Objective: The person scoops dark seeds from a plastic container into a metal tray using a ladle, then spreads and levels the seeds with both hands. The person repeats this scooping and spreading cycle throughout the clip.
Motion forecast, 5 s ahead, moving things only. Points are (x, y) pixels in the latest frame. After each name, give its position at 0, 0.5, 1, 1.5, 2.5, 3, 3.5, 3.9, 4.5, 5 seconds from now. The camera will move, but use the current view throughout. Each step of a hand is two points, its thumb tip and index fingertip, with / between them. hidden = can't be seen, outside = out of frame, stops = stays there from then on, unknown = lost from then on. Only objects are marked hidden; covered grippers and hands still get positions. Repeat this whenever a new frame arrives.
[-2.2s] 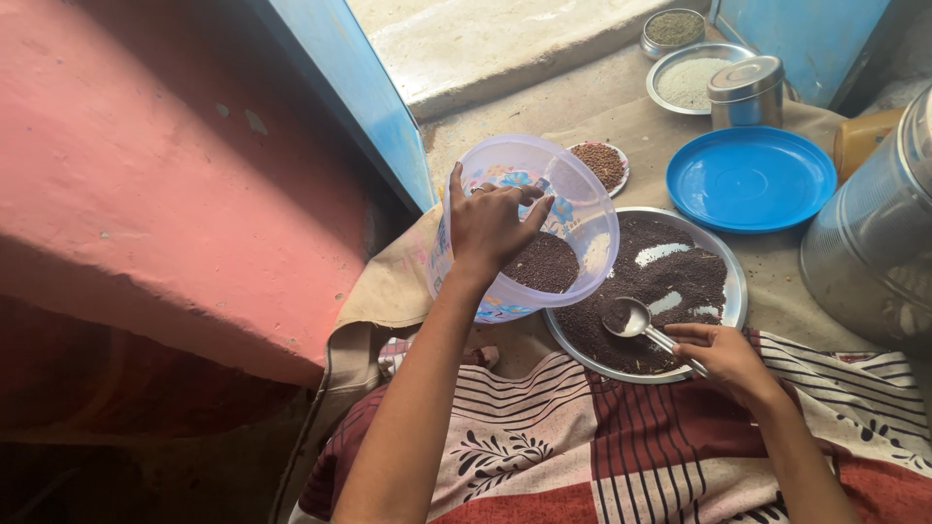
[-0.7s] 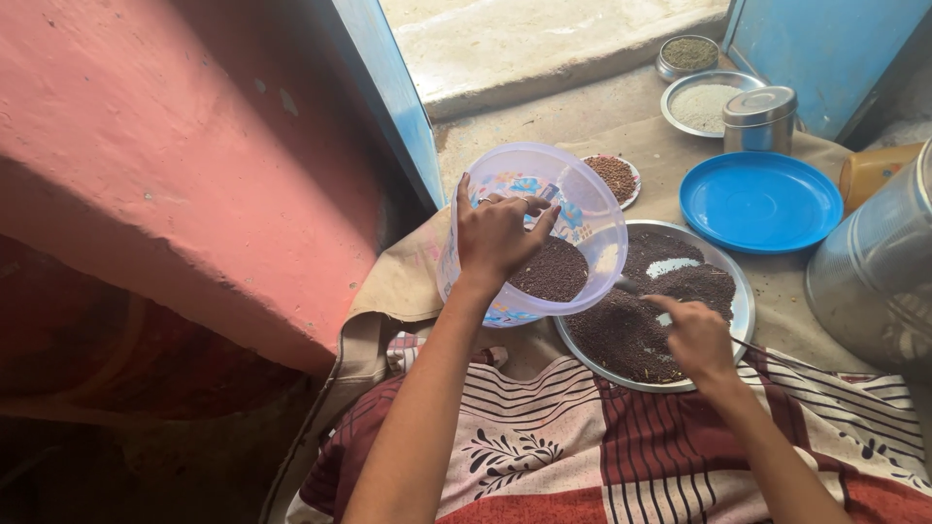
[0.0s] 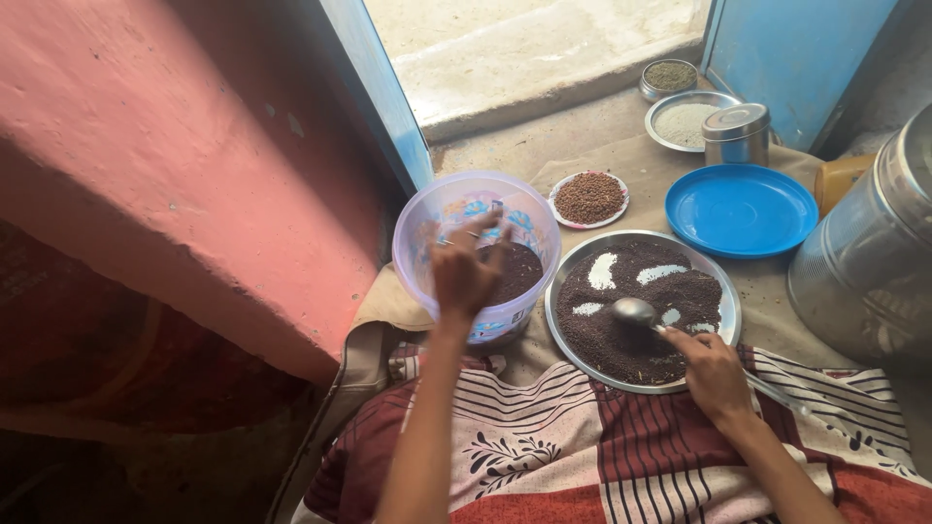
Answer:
translucent purple plastic container: (476, 256) (476, 256) (476, 256) (476, 256) (476, 256) (473, 258) (471, 260) (471, 259) (493, 258) (518, 261)
long-handled steel ladle: (679, 339) (681, 327) (666, 356) (659, 356) (647, 271) (553, 253) (668, 280) (717, 300) (697, 339) (731, 356)
left hand: (512, 230)/(500, 215) (609, 313)/(578, 299) (620, 295)/(587, 291) (625, 282)/(634, 274) (550, 248)/(505, 212) (504, 258)/(464, 226) (508, 261)/(470, 229) (515, 263)/(485, 230) (568, 259)/(538, 227) (612, 279)/(598, 261)
right hand: (699, 352)/(665, 330) (705, 354)/(685, 321) (670, 362)/(661, 339) (664, 362)/(658, 342) (647, 267)/(634, 246) (577, 271)/(548, 243) (672, 294)/(669, 264) (727, 319)/(709, 289) (689, 339)/(664, 315) (738, 360)/(723, 329)

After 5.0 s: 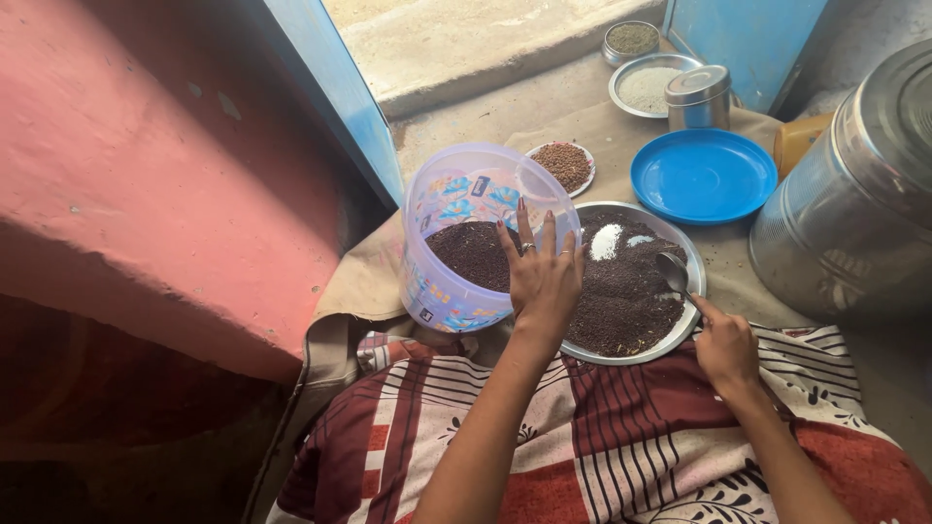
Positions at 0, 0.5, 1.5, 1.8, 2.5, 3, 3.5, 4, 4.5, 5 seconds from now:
translucent purple plastic container: (488, 237) (495, 227) (501, 219) (502, 217) (497, 217) (502, 214) (498, 212) stops
long-handled steel ladle: (702, 317) (649, 333) (611, 246) (617, 260) (659, 275) (709, 298) (681, 267) (649, 290) (676, 324) (673, 327)
left hand: (583, 249)/(568, 232) (587, 262)/(558, 268) (558, 265)/(535, 280) (554, 254)/(539, 265) (513, 245)/(521, 209) (531, 245)/(549, 228) (519, 242)/(537, 229) (521, 246)/(535, 233) (516, 249)/(534, 235) (513, 250)/(529, 234)
right hand: (708, 321)/(694, 292) (654, 339)/(645, 313) (619, 264)/(604, 230) (635, 278)/(598, 240) (655, 283)/(633, 247) (707, 303)/(686, 277) (683, 274)/(658, 249) (640, 286)/(614, 272) (697, 334)/(662, 312) (688, 342)/(669, 317)

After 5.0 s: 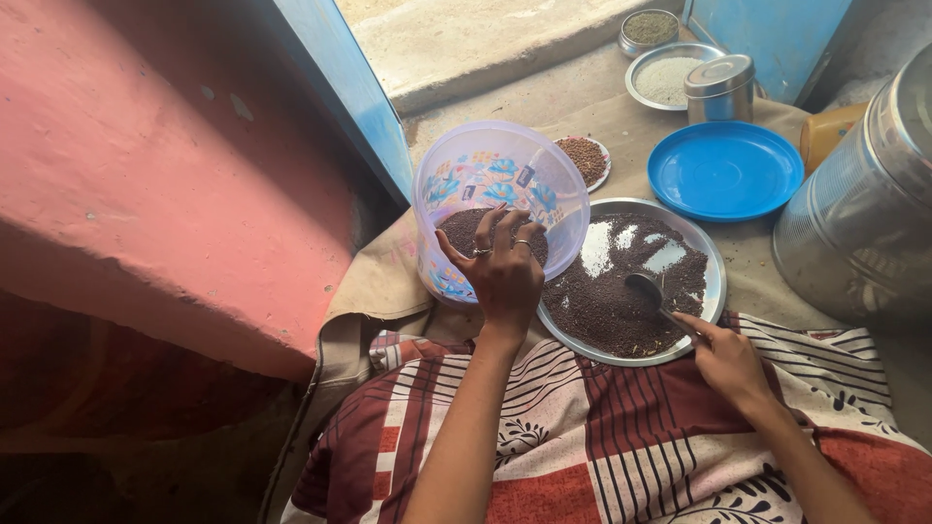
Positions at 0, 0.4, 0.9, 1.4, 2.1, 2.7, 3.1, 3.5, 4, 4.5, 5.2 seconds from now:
translucent purple plastic container: (501, 211) (505, 211) (503, 217) (496, 214) (509, 214) (524, 214) (520, 213) (518, 216) (523, 216) (524, 218) (462, 236)
long-handled steel ladle: (684, 327) (670, 352) (691, 329) (596, 260) (632, 280) (656, 330) (687, 332) (727, 324) (677, 344) (705, 322) (576, 243)
left hand: (520, 248)/(537, 233) (526, 245)/(542, 232) (525, 246)/(538, 226) (518, 249)/(522, 215) (486, 207)/(469, 166) (517, 208)/(514, 179) (526, 206)/(519, 182) (529, 207)/(522, 183) (534, 205)/(528, 184) (540, 209)/(536, 186) (455, 224)/(444, 200)
right hand: (699, 343)/(681, 317) (671, 349)/(658, 328) (687, 321)/(678, 295) (611, 280)/(583, 236) (639, 293)/(625, 258) (647, 330)/(617, 316) (687, 333)/(652, 321) (728, 328)/(713, 303) (687, 354)/(678, 330) (703, 320)/(702, 294) (581, 254)/(565, 223)

